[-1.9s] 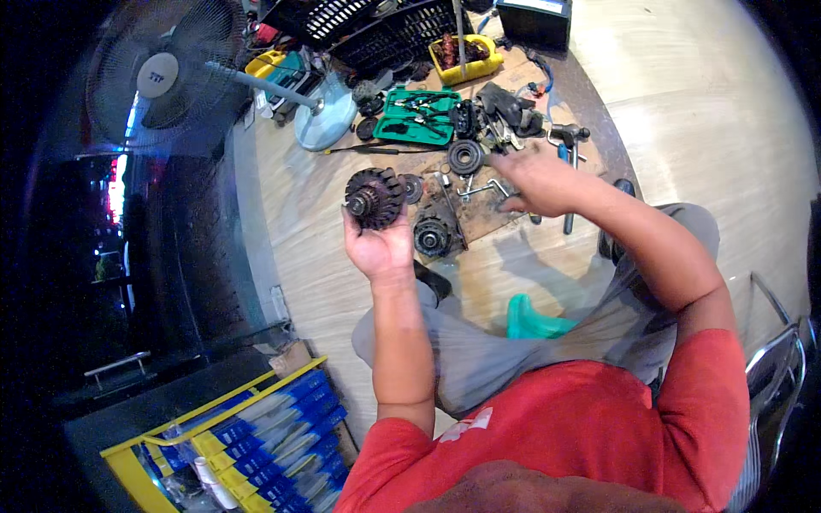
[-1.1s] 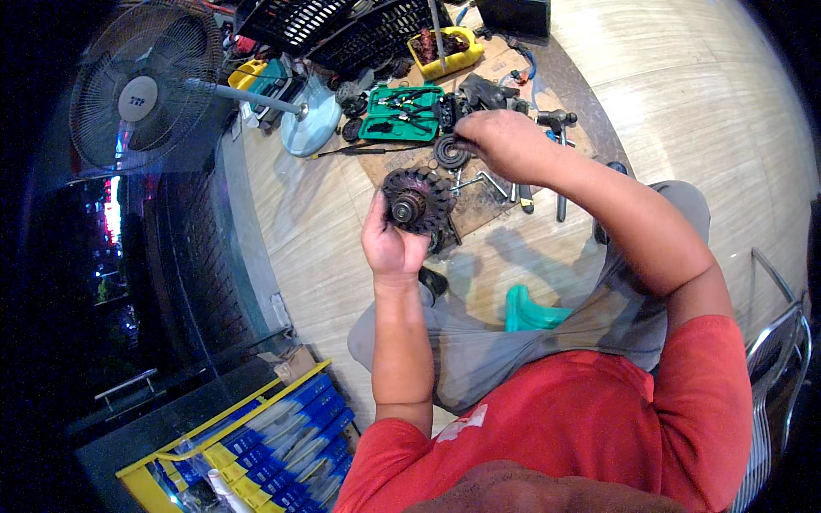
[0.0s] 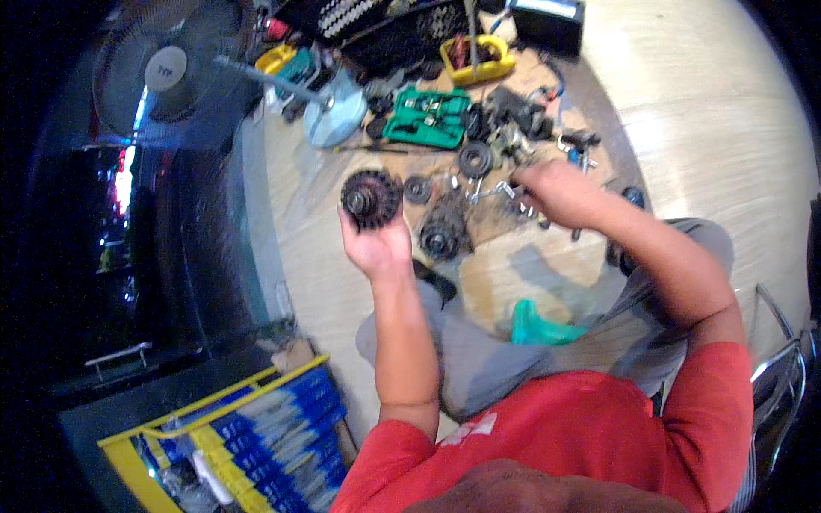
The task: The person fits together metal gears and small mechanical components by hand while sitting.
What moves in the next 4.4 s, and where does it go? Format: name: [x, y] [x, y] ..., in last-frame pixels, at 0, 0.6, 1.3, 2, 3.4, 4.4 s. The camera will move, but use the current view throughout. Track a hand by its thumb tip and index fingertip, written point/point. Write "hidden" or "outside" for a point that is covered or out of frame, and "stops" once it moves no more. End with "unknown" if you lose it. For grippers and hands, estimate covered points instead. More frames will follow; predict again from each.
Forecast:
dark slotted metal rotor with shaft: [369, 200] [430, 190] [388, 192] [389, 196] [368, 199] [358, 201]
left hand: [337, 207]/[351, 180] [395, 192]/[416, 170] [353, 202]/[366, 174] [355, 206]/[371, 177] [337, 208]/[351, 180] [332, 211]/[342, 181]
right hand: [525, 202]/[528, 187] [491, 206]/[487, 193] [529, 166]/[526, 163] [529, 190]/[525, 158] [514, 188]/[519, 183] [507, 186]/[504, 183]

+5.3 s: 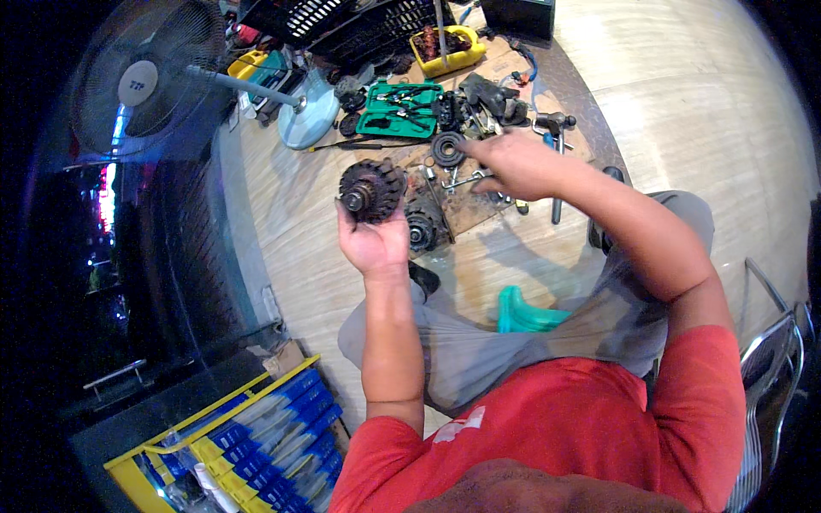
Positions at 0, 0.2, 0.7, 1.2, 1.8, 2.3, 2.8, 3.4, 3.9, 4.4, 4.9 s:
dark slotted metal rotor with shaft: [371, 191] [400, 188] [416, 200] [361, 192] [370, 189] [345, 194] [352, 194] [415, 196] [410, 197] [360, 196] [348, 199]
left hand: [336, 201]/[353, 171] [361, 192]/[385, 165] [372, 188]/[399, 169] [333, 198]/[344, 173] [336, 200]/[353, 171] [313, 208]/[330, 173] [316, 205]/[332, 173] [381, 189]/[402, 169] [374, 192]/[395, 174] [331, 205]/[342, 179] [317, 210]/[329, 182]
right hand: [479, 186]/[472, 154] [453, 202]/[440, 175] [465, 147]/[466, 139] [494, 190]/[499, 184] [477, 188]/[471, 170] [465, 180]/[457, 175] [504, 151]/[500, 147] [470, 173]/[471, 167] [480, 148]/[477, 139] [481, 198]/[485, 188] [480, 198]/[484, 193]

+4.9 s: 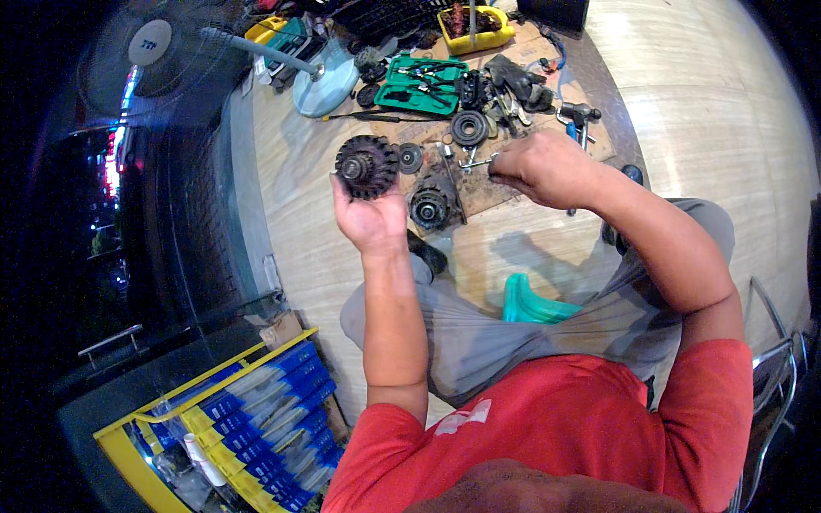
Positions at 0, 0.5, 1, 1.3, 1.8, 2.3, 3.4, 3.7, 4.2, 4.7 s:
dark slotted metal rotor with shaft: [366, 167] [350, 172] [352, 171] [381, 169] [435, 168] [449, 176] [373, 162] [382, 165] [444, 173] [447, 177]
left hand: [332, 177]/[346, 148] [323, 180]/[333, 150] [321, 183]/[333, 152] [346, 178]/[363, 150] [397, 166]/[421, 145] [410, 165]/[435, 149] [338, 171]/[354, 142] [343, 171]/[367, 142] [400, 165]/[425, 143] [413, 166]/[430, 145]
right hand: [507, 179]/[511, 173] [525, 134]/[531, 130] [570, 103]/[572, 101] [549, 146]/[541, 107] [478, 164]/[483, 162] [503, 129]/[501, 121] [549, 124]/[554, 122] [591, 92]/[592, 92] [520, 166]/[496, 118] [492, 172]/[473, 155]

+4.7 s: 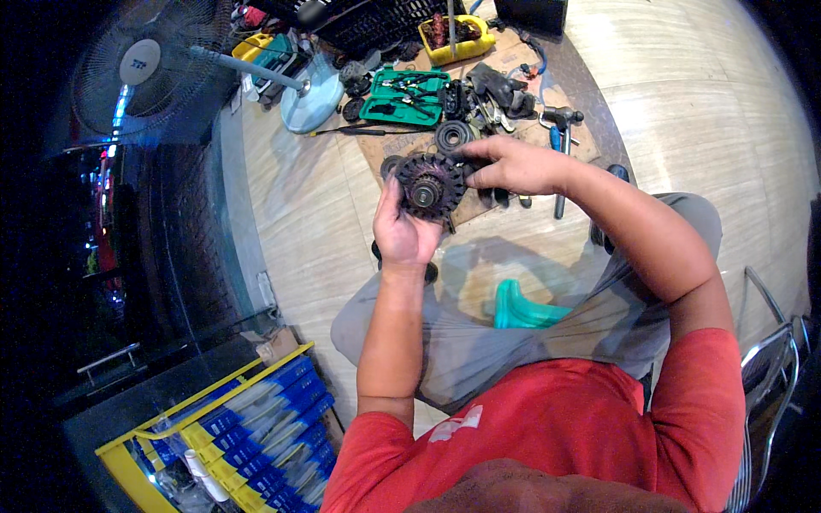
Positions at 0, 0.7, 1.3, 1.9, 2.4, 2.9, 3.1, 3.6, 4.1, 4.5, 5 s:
dark slotted metal rotor with shaft: [428, 187] [415, 183] [372, 179] [362, 183] [362, 182] [383, 181] [400, 184] [412, 190] [428, 195] [388, 187] [349, 185]
left hand: [395, 178]/[410, 157] [379, 177]/[401, 158] [341, 187]/[357, 158] [337, 190]/[347, 163] [337, 190]/[350, 160] [350, 188]/[370, 158] [362, 186]/[388, 158] [371, 184]/[399, 162] [388, 182]/[415, 165] [353, 189]/[373, 165] [319, 198]/[332, 169]
right hand: [472, 180]/[454, 164] [484, 162]/[489, 156] [497, 174]/[503, 168] [502, 150]/[508, 148] [540, 128]/[546, 128] [518, 190]/[488, 143] [468, 212]/[453, 174] [463, 200]/[464, 194] [482, 131]/[485, 127] [500, 154]/[497, 147] [507, 182]/[512, 177]

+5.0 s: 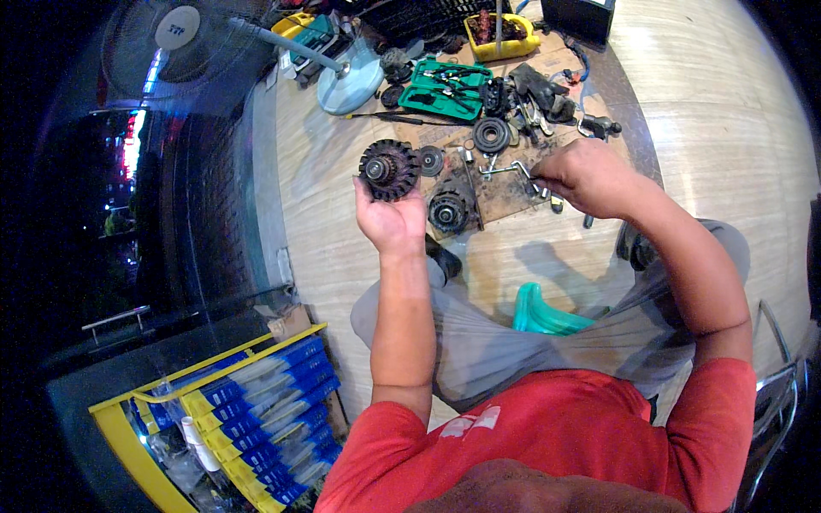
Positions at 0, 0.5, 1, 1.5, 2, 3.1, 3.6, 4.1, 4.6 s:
dark slotted metal rotor with shaft: [387, 169] [396, 172] [428, 175] [461, 185] [464, 188] [396, 171] [392, 176] [440, 176] [454, 182]
left hand: [355, 178]/[371, 151] [357, 173]/[382, 146] [386, 169]/[417, 145] [425, 166]/[448, 150] [431, 167]/[451, 153] [361, 174]/[380, 146] [362, 182]/[377, 154] [402, 174]/[427, 150] [410, 175]/[449, 154]
right hand: [547, 184]/[552, 179] [573, 132]/[581, 135] [586, 166]/[572, 128] [502, 189]/[486, 166] [511, 172]/[505, 162] [523, 173]/[527, 168] [541, 170]/[545, 161] [488, 211]/[485, 189] [510, 178]/[503, 157]

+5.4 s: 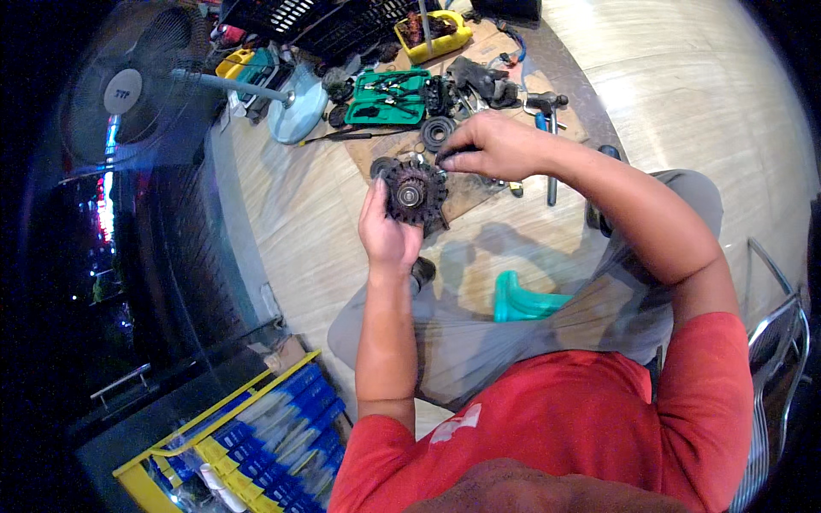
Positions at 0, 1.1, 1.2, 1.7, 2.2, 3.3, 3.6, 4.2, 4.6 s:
dark slotted metal rotor with shaft: [414, 192] [330, 198] [329, 198] [392, 189] [400, 191] [334, 190] [382, 190] [397, 214] [412, 215]
left hand: [372, 182]/[399, 164] [298, 210]/[312, 177] [296, 210]/[312, 177] [349, 190]/[375, 161] [357, 187]/[386, 163] [299, 201]/[315, 170] [344, 195]/[366, 168] [354, 200]/[383, 179] [374, 200]/[395, 181]
right hand: [452, 166]/[448, 157] [464, 161]/[479, 156] [473, 158]/[483, 150] [433, 202]/[423, 178] [451, 147]/[444, 141] [477, 155]/[484, 152] [471, 191]/[453, 157] [453, 201]/[445, 195] [455, 196]/[446, 184]

